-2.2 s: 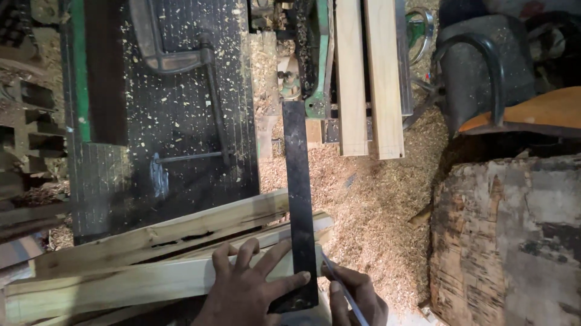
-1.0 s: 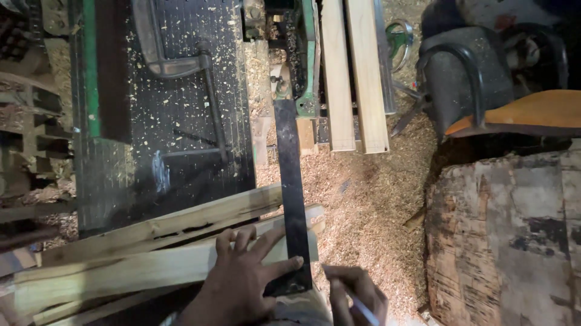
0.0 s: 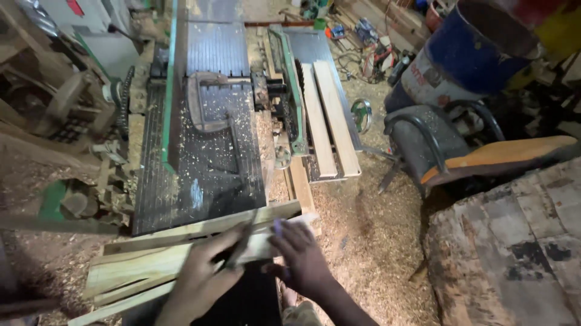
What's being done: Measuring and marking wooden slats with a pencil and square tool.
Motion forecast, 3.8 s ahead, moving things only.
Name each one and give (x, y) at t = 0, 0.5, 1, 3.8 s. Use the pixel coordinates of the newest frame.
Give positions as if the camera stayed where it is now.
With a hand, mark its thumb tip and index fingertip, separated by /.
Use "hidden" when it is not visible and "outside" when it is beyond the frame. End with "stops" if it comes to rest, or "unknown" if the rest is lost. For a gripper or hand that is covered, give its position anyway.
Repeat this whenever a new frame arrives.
metal try square: (241, 241) (130, 259) (53, 272) (77, 262)
blue pen: (278, 228) hidden hidden (241, 240)
pale wide wooden slat: (189, 260) (264, 142) (308, 116) (321, 126)
wooden slat with dark crack: (204, 228) (204, 228) (204, 228) (219, 247)
right hand: (266, 266)/(271, 234) (287, 205)/(301, 190) (297, 142)/(317, 132) (239, 255)/(230, 241)

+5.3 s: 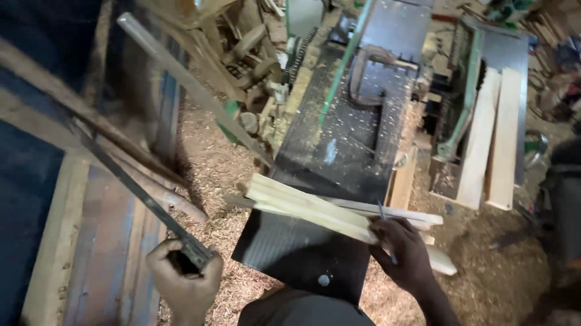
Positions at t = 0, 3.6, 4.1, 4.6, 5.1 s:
metal try square: (143, 197) hidden (220, 217) (226, 226) (207, 256)
blue pen: (386, 231) (342, 215) (391, 263) (384, 279) (399, 311)
wooden slat with dark crack: (345, 222) (314, 216) (338, 264) (332, 278) (331, 276)
right hand: (372, 249)/(374, 226) (346, 237)/(343, 226) (371, 285)/(377, 268) (381, 307)/(378, 287) (381, 313)/(376, 290)

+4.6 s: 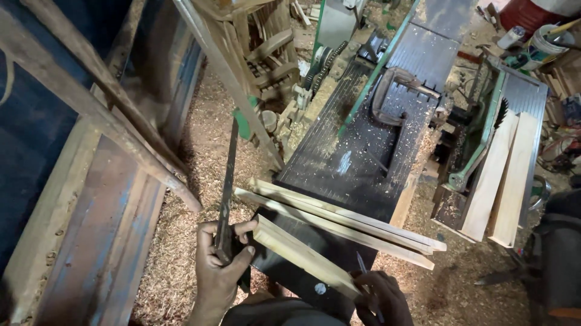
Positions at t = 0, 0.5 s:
metal try square: (226, 201) (202, 229)
blue pen: (365, 276) (374, 310)
left hand: (251, 247)/(229, 232) (231, 246)/(207, 238)

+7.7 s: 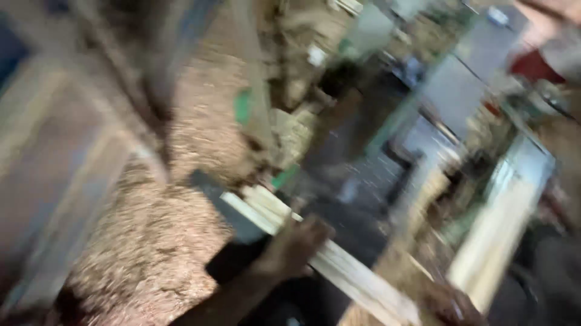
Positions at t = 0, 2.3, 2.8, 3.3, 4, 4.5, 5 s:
metal try square: (231, 213) (231, 213) (231, 213) (229, 241) (224, 289) (169, 283) (162, 233)
blue pen: hidden (349, 236) (355, 232) (358, 233) (341, 239) (336, 246) (330, 253)
wooden slat with dark crack: (331, 258) (353, 240) (359, 239) (360, 257) (308, 257) (337, 254) (315, 280)
thin wooden slat: (313, 258) (297, 262) stops
right hand: (432, 309)/(427, 295) (343, 255)/(350, 242) (344, 264)/(357, 235) (340, 269)/(353, 241) (328, 259)/(324, 248) (336, 253)/(338, 239) (321, 280)/(324, 264)

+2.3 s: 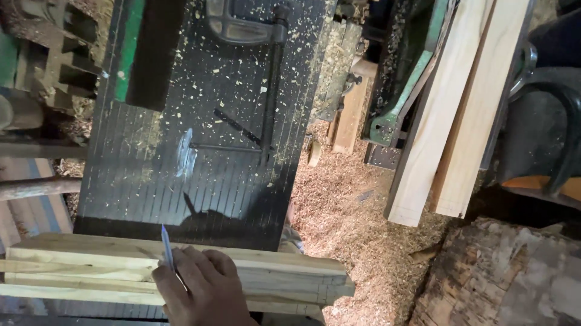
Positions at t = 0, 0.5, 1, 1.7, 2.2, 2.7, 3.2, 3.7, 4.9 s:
metal try square: (43, 315) (43, 315) outside outside outside outside outside outside outside
blue pen: (169, 254) (165, 251) (148, 266) (143, 278) (125, 303) outside outside outside outside
wooden slat with dark crack: (182, 254) (180, 254) (186, 271) (153, 267) (190, 247) (168, 296) (163, 305) (146, 322) (167, 284)
right hand: (165, 292)/(164, 270) (163, 311)/(154, 268) outside/(138, 291) (145, 309)/(138, 293) (142, 303)/(146, 273) outside outside outside outside

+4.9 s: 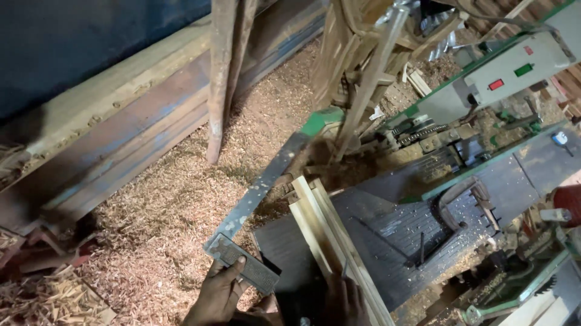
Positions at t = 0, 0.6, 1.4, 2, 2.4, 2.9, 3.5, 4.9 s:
metal try square: (250, 201) (247, 196) (343, 214) (340, 201) (284, 187) (281, 192) (307, 208) (338, 186)
blue pen: (345, 270) (339, 274) (352, 233) (362, 204) (516, 280) (387, 268) (370, 258) (349, 190)
wooden slat with dark crack: (325, 263) (314, 276) (347, 257) (351, 273) (351, 273) (357, 272) (343, 266) (332, 225)
left hand: (238, 261)/(239, 253) (233, 250)/(234, 245) (311, 257)/(307, 244) (325, 244)/(320, 234) (271, 251)/(269, 244) (263, 248)/(264, 248) (289, 251)/(286, 250) (318, 223)/(313, 213)
right hand: (326, 288)/(325, 274) (309, 297)/(328, 277) (348, 271)/(364, 253) (367, 207)/(356, 196) (502, 267)/(496, 250) (377, 297)/(385, 271) (364, 280)/(361, 262) (344, 188)/(339, 185)

